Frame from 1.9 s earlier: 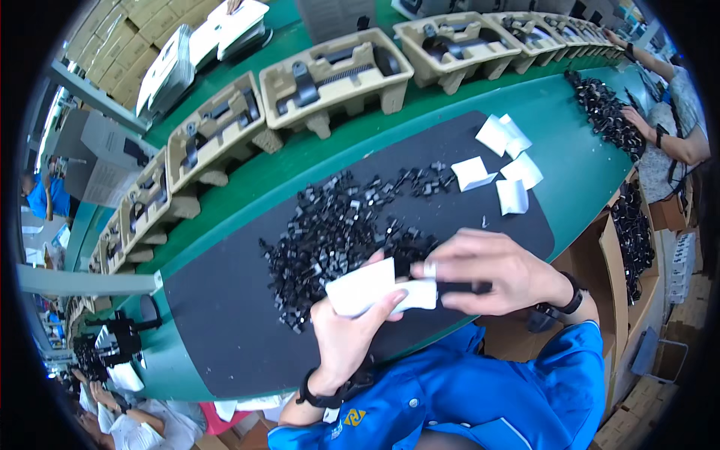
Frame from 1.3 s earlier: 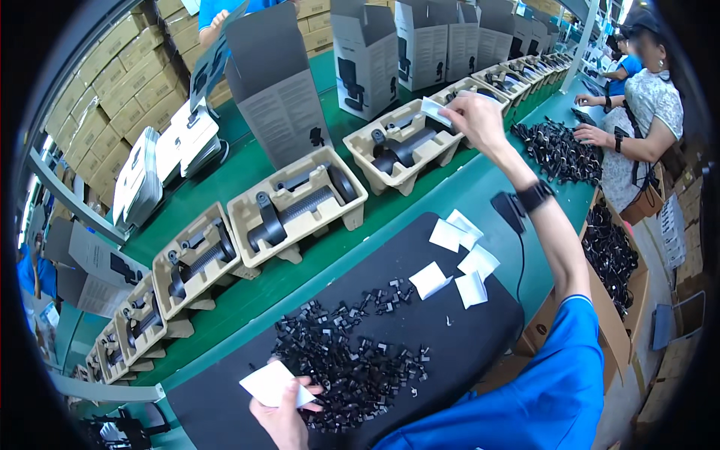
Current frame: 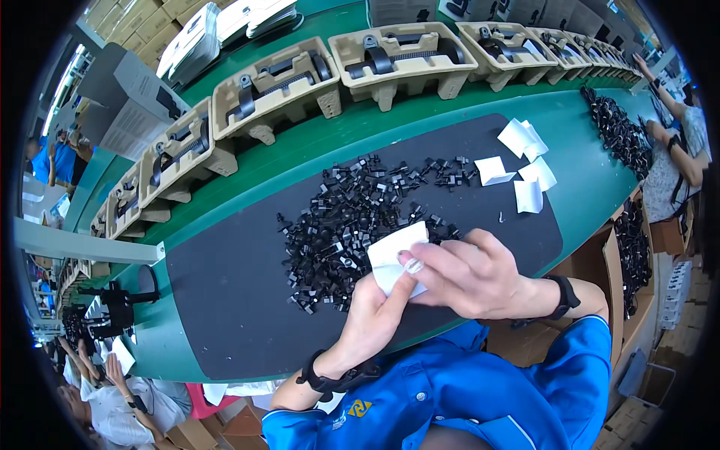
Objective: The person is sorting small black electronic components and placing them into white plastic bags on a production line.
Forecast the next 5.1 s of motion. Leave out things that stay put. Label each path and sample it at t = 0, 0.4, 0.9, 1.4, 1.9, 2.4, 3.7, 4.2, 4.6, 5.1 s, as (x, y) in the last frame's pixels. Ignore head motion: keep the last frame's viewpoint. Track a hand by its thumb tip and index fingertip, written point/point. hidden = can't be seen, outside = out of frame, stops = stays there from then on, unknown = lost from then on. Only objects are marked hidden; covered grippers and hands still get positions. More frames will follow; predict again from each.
small white bags (thin bunch): (398, 256) (393, 290) (399, 270) (414, 284) (420, 274) (375, 286) (302, 208) (261, 235) (333, 263) (345, 303)
small white bag: hidden hidden hidden hidden hidden (437, 265) (473, 25) (469, 41) stops
left hand: (408, 273)/(423, 266) (410, 316)/(419, 282) (429, 276)/(418, 238) (427, 291)/(432, 249) (431, 275)/(425, 214) (410, 284)/(371, 221) (319, 203)/(303, 182) (272, 227)/(263, 211) (333, 262)/(354, 250) (353, 307)/(366, 303)
right hand: (426, 278)/(419, 257) (424, 296)/(429, 279) (465, 231)/(479, 215) (491, 265)/(484, 253) (460, 288)/(453, 270) (437, 280)/(430, 258) (482, 29)/(493, 34) (479, 48)/(487, 46) (367, 301)/(339, 230) (361, 314)/(354, 282)

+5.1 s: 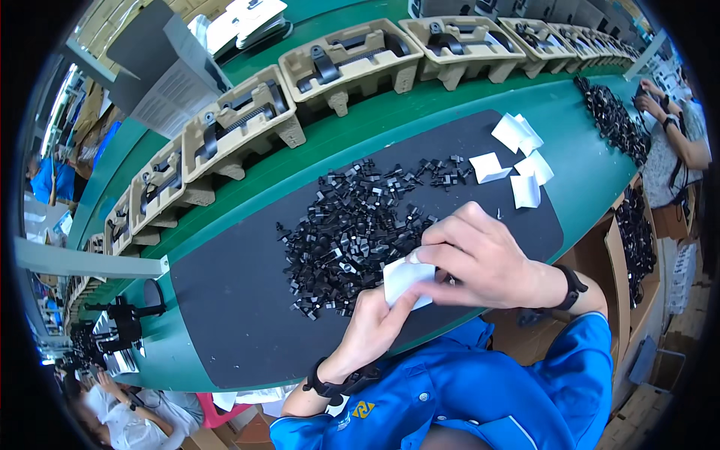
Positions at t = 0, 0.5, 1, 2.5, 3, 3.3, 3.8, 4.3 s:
small white bags (thin bunch): (407, 281) (396, 254) (399, 266) (416, 294) (392, 271) (389, 273) (404, 270) (404, 261)
left hand: (413, 286)/(422, 283) (405, 260)/(413, 261) (409, 283)/(418, 256) (436, 299)/(431, 242) (426, 285)/(361, 208) (428, 283)/(369, 214) (412, 280)/(425, 266) (429, 266)/(425, 238)
right hand: (429, 288)/(425, 254) (426, 251)/(417, 228) (432, 272)/(432, 254) (476, 303)/(453, 287) (463, 285)/(457, 274) (446, 283)/(440, 258) (472, 281)/(461, 274) (460, 280)/(453, 255)

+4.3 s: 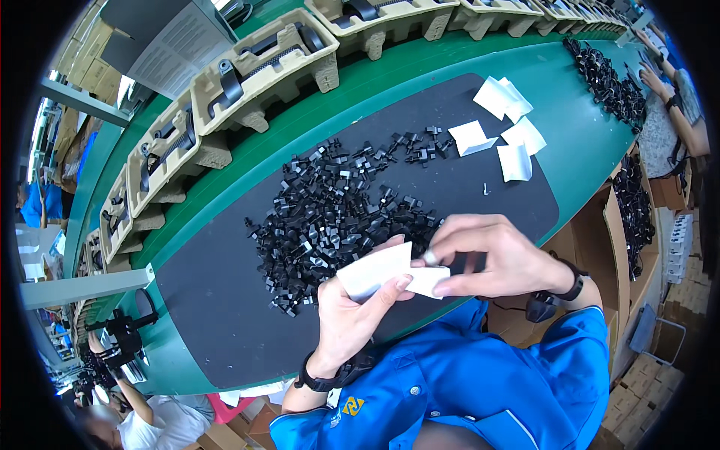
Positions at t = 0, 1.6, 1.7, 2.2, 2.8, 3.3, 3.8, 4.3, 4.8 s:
small white bags (thin bunch): (374, 271) (391, 283) (388, 299) (355, 295) (364, 301) (386, 302) (383, 281) (369, 290) (372, 263)
small white bag: (428, 281) (502, 167) stops
left hand: (403, 277)/(398, 241) (403, 293)/(416, 273) (393, 300)/(413, 257) (389, 303)/(377, 254) (401, 313)/(388, 266) (403, 302)/(397, 237) (411, 294)/(336, 204) (402, 293)/(326, 216) (386, 274)/(376, 225)
right hand: (441, 293)/(432, 262) (419, 294)/(408, 269) (422, 311)/(409, 296) (452, 230)/(452, 204) (465, 239)/(459, 213) (445, 318)/(426, 299) (438, 285)/(425, 270) (429, 292)/(419, 270) (446, 267)/(424, 259)

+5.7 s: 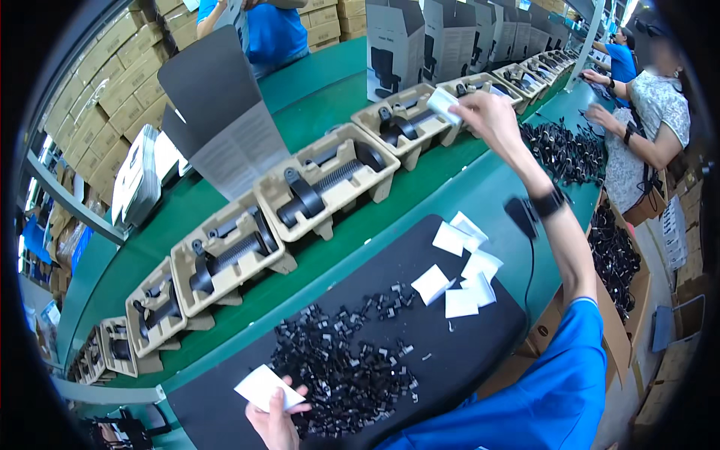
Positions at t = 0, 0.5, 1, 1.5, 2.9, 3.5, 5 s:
small white bags (thin bunch): (268, 389) (267, 374) (299, 391) (306, 430) (327, 444) (344, 427) (353, 438)
left hand: (278, 388)/(276, 375) (275, 371)/(277, 363) (307, 395)/(316, 377) (320, 425)/(319, 407) (352, 433)/(342, 427) (367, 419)/(359, 413) (353, 444)/(351, 427)
right hand: (453, 116)/(456, 114) (449, 105)/(455, 103) (401, 248)/(381, 223) (334, 422)/(313, 413) (421, 375)/(406, 367) (422, 363)/(423, 357) (382, 443)/(374, 436)

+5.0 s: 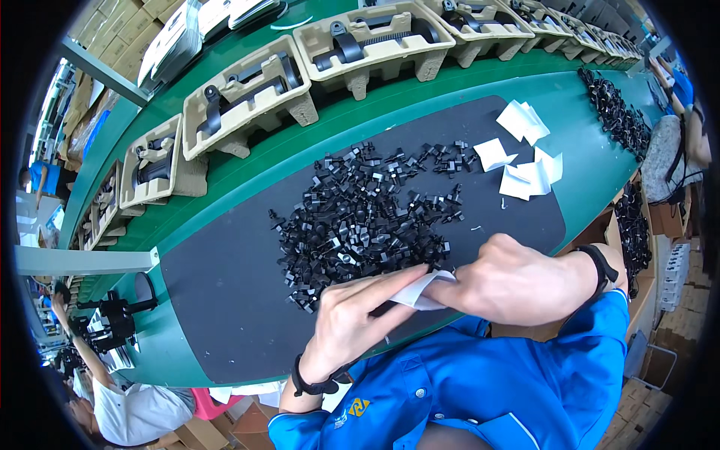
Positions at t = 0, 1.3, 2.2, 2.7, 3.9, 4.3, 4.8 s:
small white bags (thin bunch): (421, 290) (430, 281) (514, 24) (512, 11) hidden hidden hidden
left hand: (413, 306)/(425, 271) (416, 281)/(435, 256) (301, 219)/(310, 203) (221, 237)/(222, 222) unknown
right hand: (462, 299)/(454, 287) (475, 279)/(466, 271) (541, 44)/(543, 41) (518, 12)/(525, 13) (628, 269)/(627, 246) (619, 221)/(616, 199) (619, 202)/(616, 186)

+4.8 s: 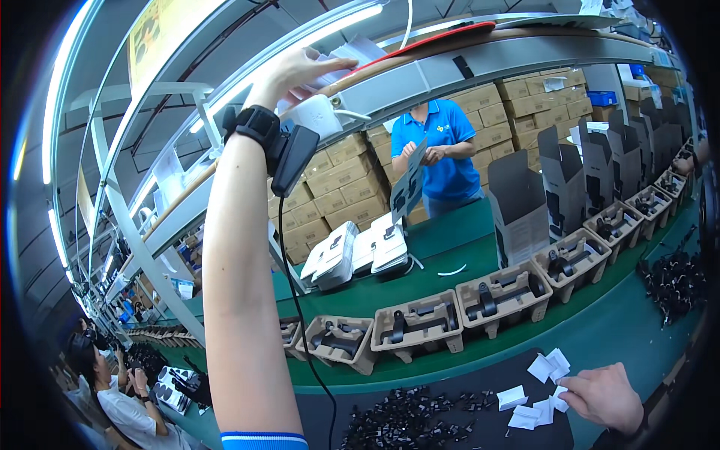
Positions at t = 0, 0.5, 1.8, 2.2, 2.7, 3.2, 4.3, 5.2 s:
thick stack of white bags: (318, 70) (264, 66) outside (274, 442) (276, 437) (276, 437) (279, 437) (266, 425)
thin rubber band: hidden hidden hidden (264, 420) (233, 437) hidden hidden hidden
left hand: (355, 66)/(317, 66) (275, 60)/(253, 46) outside (258, 447)/(242, 422) (242, 447)/(226, 424) outside outside (219, 445)/(215, 434)
right hand: (564, 398)/(565, 387) (553, 405)/(556, 394) outside/(262, 448) (269, 415)/(265, 413) (235, 434)/(232, 431) outside/(230, 445) (269, 430)/(261, 422) (259, 429)/(257, 409)

